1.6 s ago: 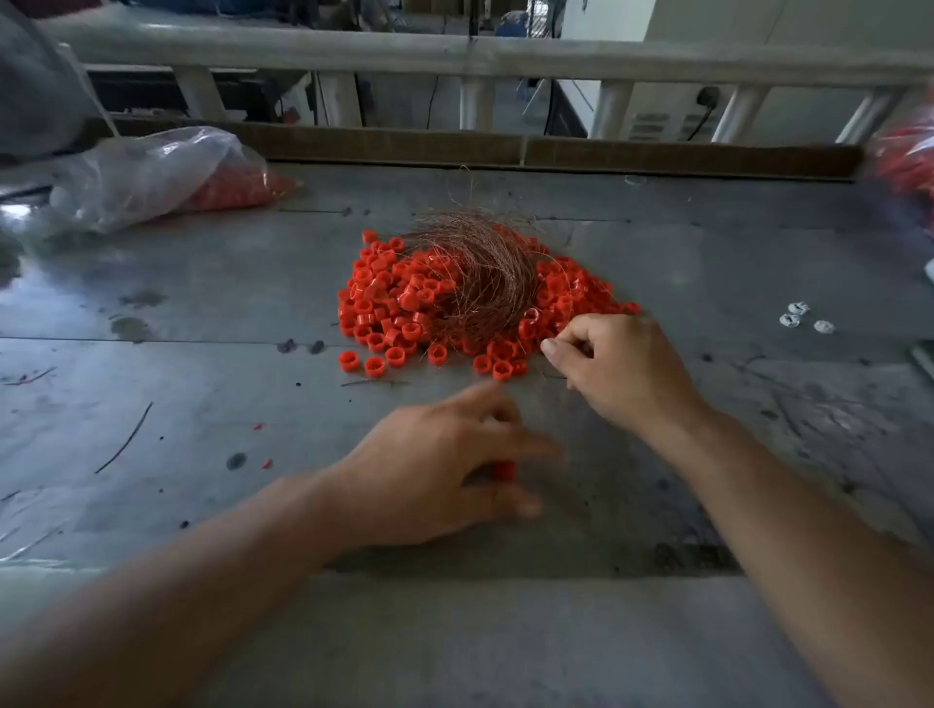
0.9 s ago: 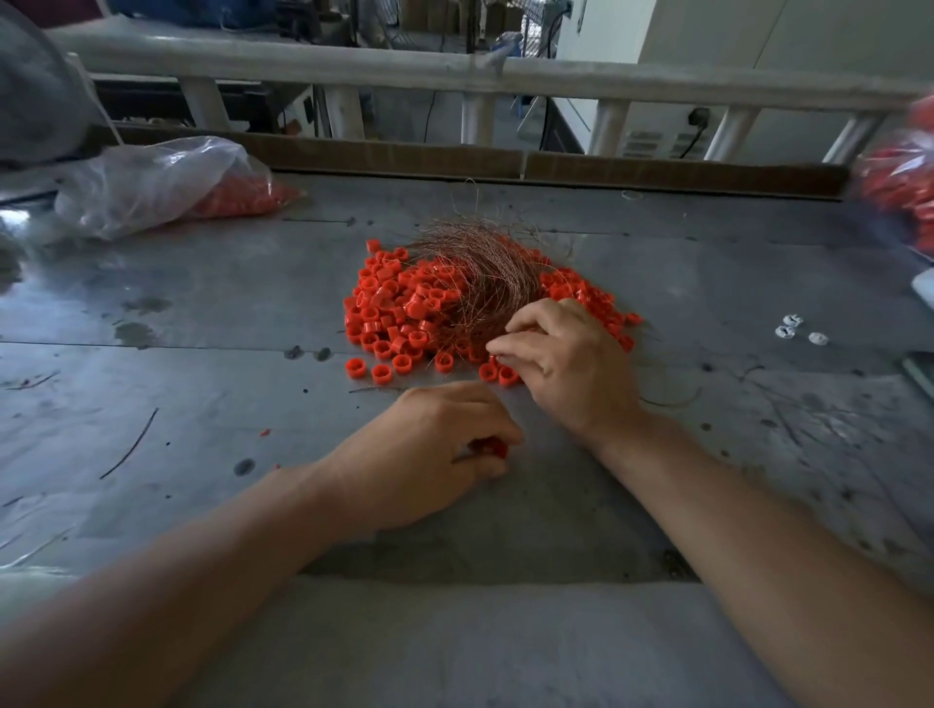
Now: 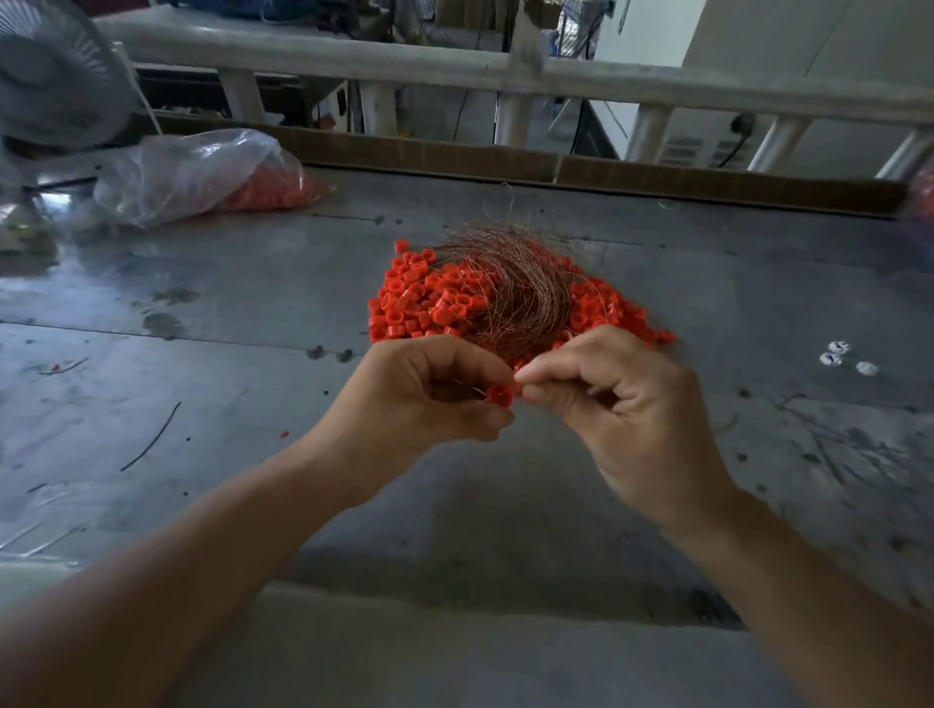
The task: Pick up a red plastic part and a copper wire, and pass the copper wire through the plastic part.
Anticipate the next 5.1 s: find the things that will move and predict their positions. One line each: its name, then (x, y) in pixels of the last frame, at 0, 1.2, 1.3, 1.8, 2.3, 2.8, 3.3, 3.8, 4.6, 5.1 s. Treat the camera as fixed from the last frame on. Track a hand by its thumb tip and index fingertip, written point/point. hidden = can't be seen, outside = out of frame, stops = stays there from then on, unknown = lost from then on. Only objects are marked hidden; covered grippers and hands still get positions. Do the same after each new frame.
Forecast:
red plastic cap: (499, 394) (495, 378) (496, 378) (514, 369) (510, 371) (519, 389) (514, 387) (518, 394) stops
thin copper wire: (479, 390) (520, 395) (521, 392) (536, 379) (532, 378) (525, 418) hidden hidden (526, 493) (521, 496)
red plastic plug: hidden hidden hidden hidden hidden hidden (622, 394) (598, 391) (539, 381) (529, 384)
left hand: (508, 429)/(526, 388) (520, 418)/(518, 374) (511, 415)/(518, 371) (493, 388)/(532, 348) (493, 394)/(525, 355) (504, 409)/(535, 380) (496, 406)/(533, 383) (510, 414)/(539, 390) (499, 412)/(537, 386) (504, 413)/(535, 383)
right hand: (520, 380)/(513, 363) (516, 386)/(521, 401) (522, 386)/(525, 401) (538, 370)/(536, 387) (541, 378)/(529, 387) (500, 415)/(515, 404) (612, 379)/(606, 376) (594, 351)/(596, 332) (544, 399)/(527, 364) (520, 397)/(519, 355)

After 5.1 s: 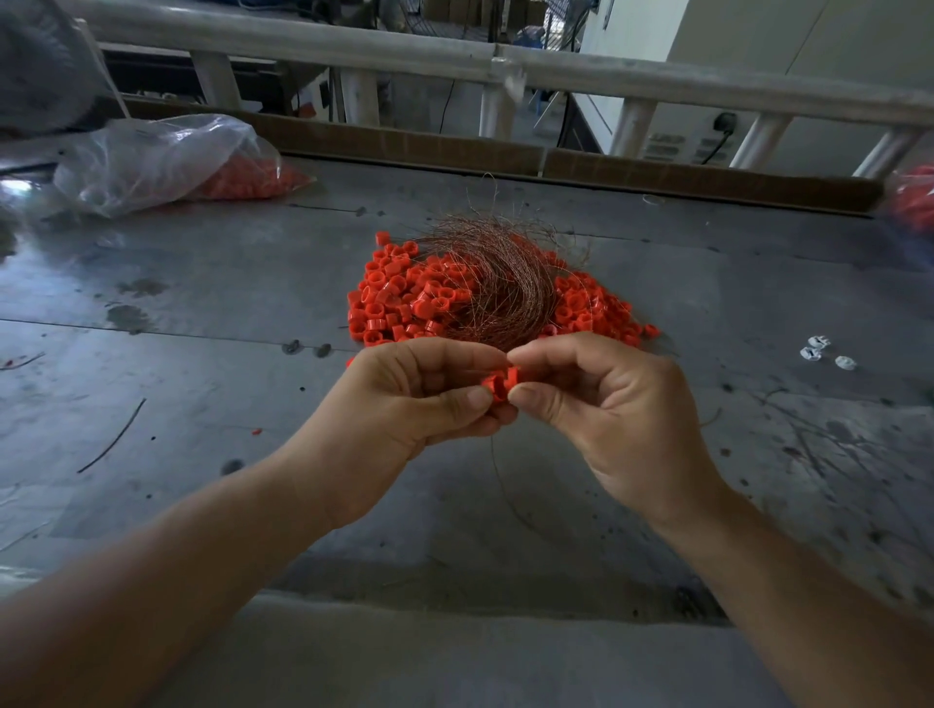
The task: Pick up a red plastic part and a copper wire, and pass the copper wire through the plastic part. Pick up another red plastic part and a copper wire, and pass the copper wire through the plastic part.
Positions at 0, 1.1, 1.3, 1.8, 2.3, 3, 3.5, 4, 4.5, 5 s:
red plastic cap: (495, 388) (494, 405) (494, 407) (504, 434) (507, 434) (466, 407) (441, 451) (417, 493) (395, 533) (395, 533)
thin copper wire: (504, 493) (477, 566) (477, 573) (417, 600) (416, 611) (507, 373) (484, 442) (489, 506) (504, 501) (538, 617)
red plastic plug: (512, 378) (500, 405) (500, 409) (508, 433) (510, 433) hidden hidden hidden (396, 526) (396, 526)
left hand: (487, 408)/(519, 377) (491, 421)/(516, 399) (494, 427)/(525, 406) (497, 445)/(519, 372) (529, 460)/(536, 331) (468, 404)/(508, 346) (411, 429)/(441, 412) (421, 525)/(443, 492) (392, 379)/(382, 380) (365, 353)/(366, 351)
right hand: (503, 391)/(501, 348) (491, 414)/(493, 389) (490, 417)/(492, 392) (481, 446)/(456, 399) (489, 437)/(486, 437) (514, 374)/(468, 398) (506, 432)/(525, 456) (501, 491)/(510, 502) (492, 486)/(510, 486) (566, 405)/(563, 416)

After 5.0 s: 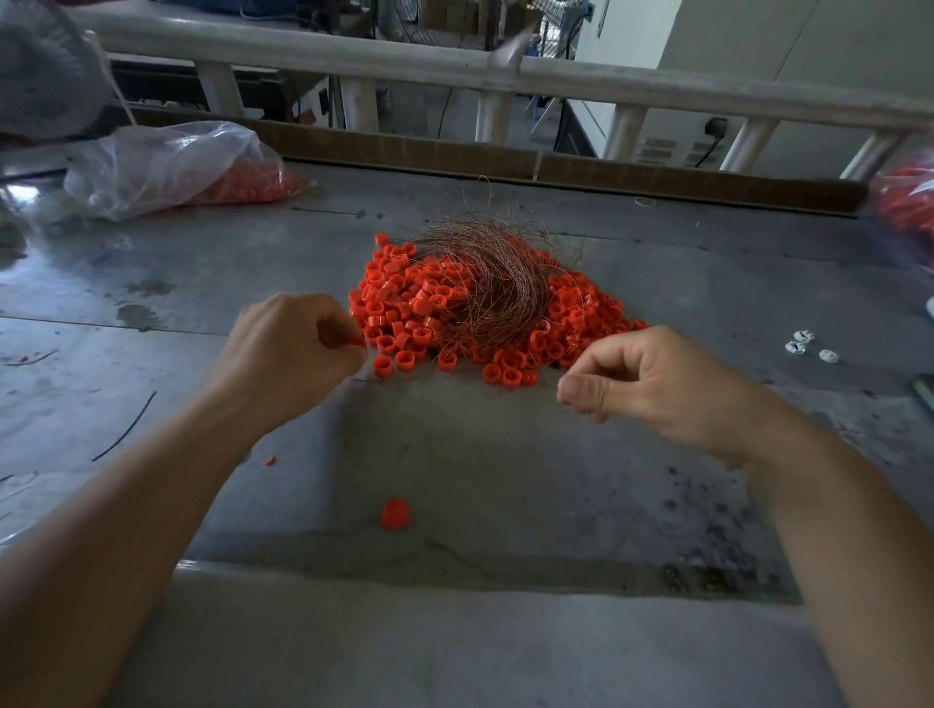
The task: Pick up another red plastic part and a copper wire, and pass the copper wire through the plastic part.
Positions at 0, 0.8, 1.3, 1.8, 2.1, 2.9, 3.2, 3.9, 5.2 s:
red plastic cap: (359, 349) (432, 369) (446, 381) (462, 377) (464, 378) (452, 346) (463, 352) (461, 353) (478, 363)
thin copper wire: hidden (477, 342) (533, 274) (484, 347) (483, 367) (500, 328) (498, 342) (498, 343) (493, 381)
left hand: (367, 347)/(368, 345) (440, 377)/(446, 368) (450, 395)/(465, 380) (480, 419)/(490, 368) (475, 415)/(487, 366) (456, 378)/(475, 333) (463, 386)/(475, 334) (478, 379)/(489, 335) (465, 382)/(503, 348)
right hand: (557, 390)/(556, 404) (488, 348)/(482, 340) (545, 263)/(536, 246) (475, 350)/(495, 322) (477, 368)/(494, 350) (522, 323)/(516, 328) (504, 337)/(506, 345) (507, 335)/(503, 343) (470, 392)/(498, 359)

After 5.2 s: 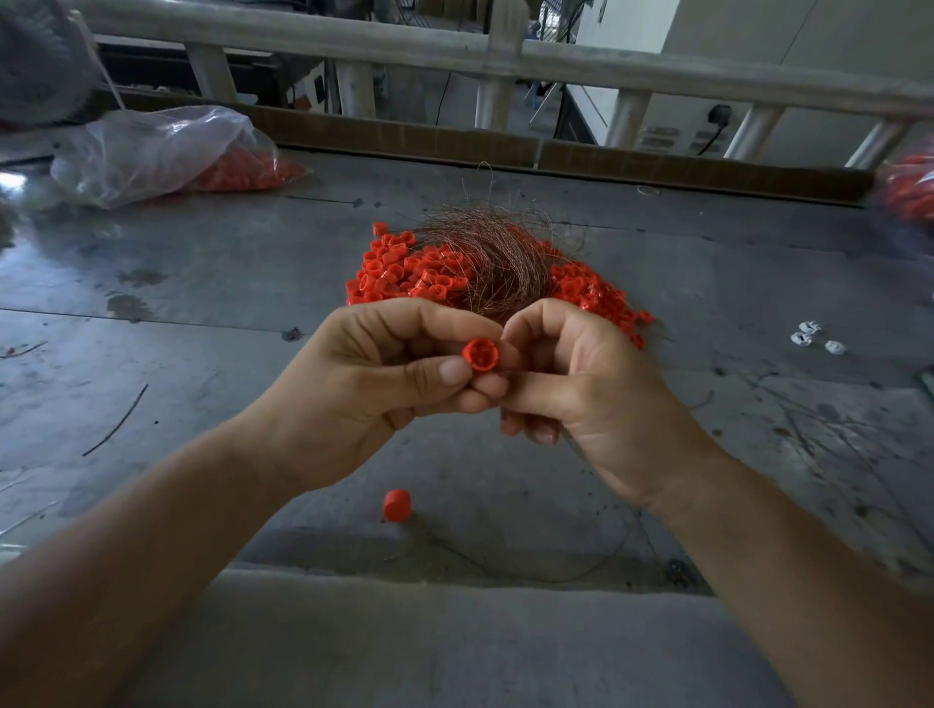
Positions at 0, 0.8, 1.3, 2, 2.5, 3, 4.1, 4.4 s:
red plastic cap: (480, 355) (472, 345) (472, 347) (478, 360) (474, 361) (470, 370) (480, 379) (484, 383)
thin copper wire: (495, 374) (537, 480) (534, 479) (526, 489) (510, 490) (490, 489) (511, 501) hidden
red plastic plug: hidden (625, 387) (626, 385) (535, 347) (501, 352) (482, 368) (489, 377) (491, 381)
left hand: (466, 374)/(506, 339) (460, 371)/(494, 337) (461, 371)/(495, 337) (466, 383)/(501, 357) (461, 380)/(498, 345) (471, 390)/(488, 360) (473, 396)/(500, 373) (502, 410)/(507, 319)
right hand: (470, 385)/(500, 350) (588, 352)/(583, 328) (610, 380)/(618, 366) (528, 341)/(515, 336) (492, 358)/(485, 330) (468, 382)/(469, 354) (468, 391)/(453, 330) (464, 390)/(461, 383)

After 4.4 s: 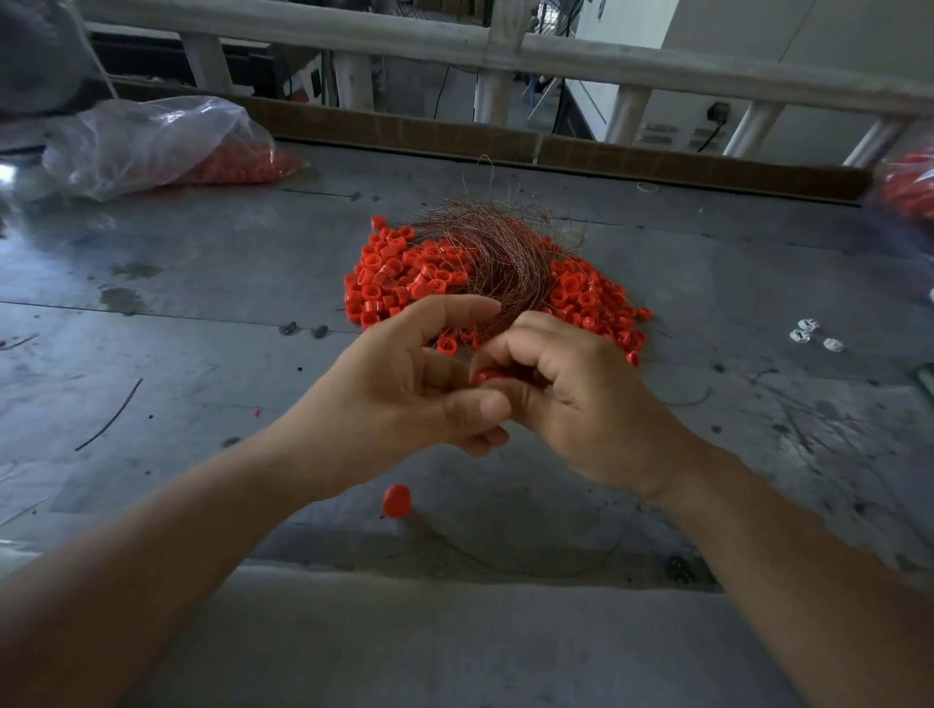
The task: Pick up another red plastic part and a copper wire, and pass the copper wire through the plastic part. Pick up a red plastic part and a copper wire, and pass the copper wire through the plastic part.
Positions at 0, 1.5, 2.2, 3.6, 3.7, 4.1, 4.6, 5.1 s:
red plastic cap: (486, 377) (397, 490) (409, 497) stops
thin copper wire: hidden (474, 469) (516, 477) stops
red plastic plug: (493, 375) (400, 487) (411, 492) stops
red plastic cap: hidden hidden (378, 350) hidden hidden (478, 366) (463, 358) (474, 344)
left hand: (504, 404)/(509, 313) (432, 478)/(449, 453) (385, 349)/(383, 335) (491, 409)/(510, 388) (495, 414)/(522, 374) (494, 398)/(507, 350) (469, 400)/(506, 339) (474, 387)/(486, 340)
right hand: (465, 385)/(461, 378) (480, 466)/(479, 469) (542, 353)/(559, 371) (463, 369)/(446, 340) (458, 377)/(451, 308) (505, 335)/(494, 328) (514, 325)/(512, 333) (498, 341)/(497, 352)

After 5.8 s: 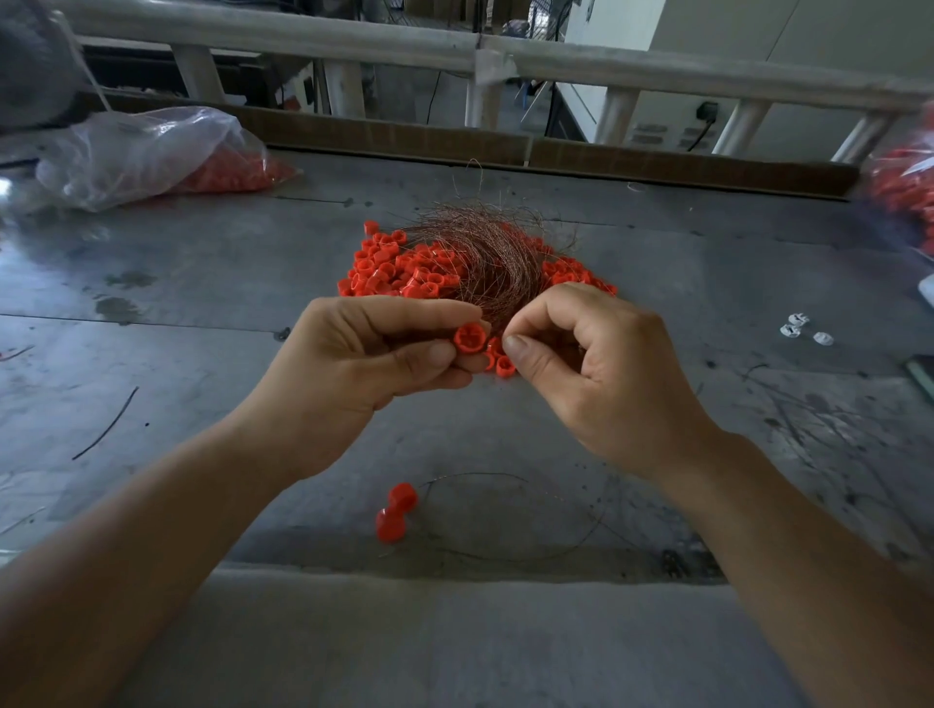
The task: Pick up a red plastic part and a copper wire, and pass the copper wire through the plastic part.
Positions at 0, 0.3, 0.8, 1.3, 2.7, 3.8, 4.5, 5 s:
red plastic cap: (470, 337) (467, 342) (475, 359) (478, 374) (476, 368) (462, 361) (467, 367) (472, 373)
thin copper wire: (496, 337) (494, 340) (493, 376) (603, 413) (567, 411) hidden hidden (548, 444)
red plastic plug: hidden hidden hidden hidden (510, 341) (473, 360) (474, 365) (478, 372)
left hand: (449, 360)/(484, 312) (448, 362)/(481, 324) (465, 376)/(500, 345) (463, 396)/(499, 365) (461, 385)/(502, 353) (455, 381)/(474, 351) (462, 389)/(481, 356) (465, 392)/(502, 364)
right hand: (504, 336)/(501, 348) (504, 340)/(496, 349) (474, 379)/(487, 361) (570, 331)/(582, 343) (513, 346)/(490, 332) (463, 374)/(460, 340) (467, 376)/(466, 348) (467, 387)/(461, 346)

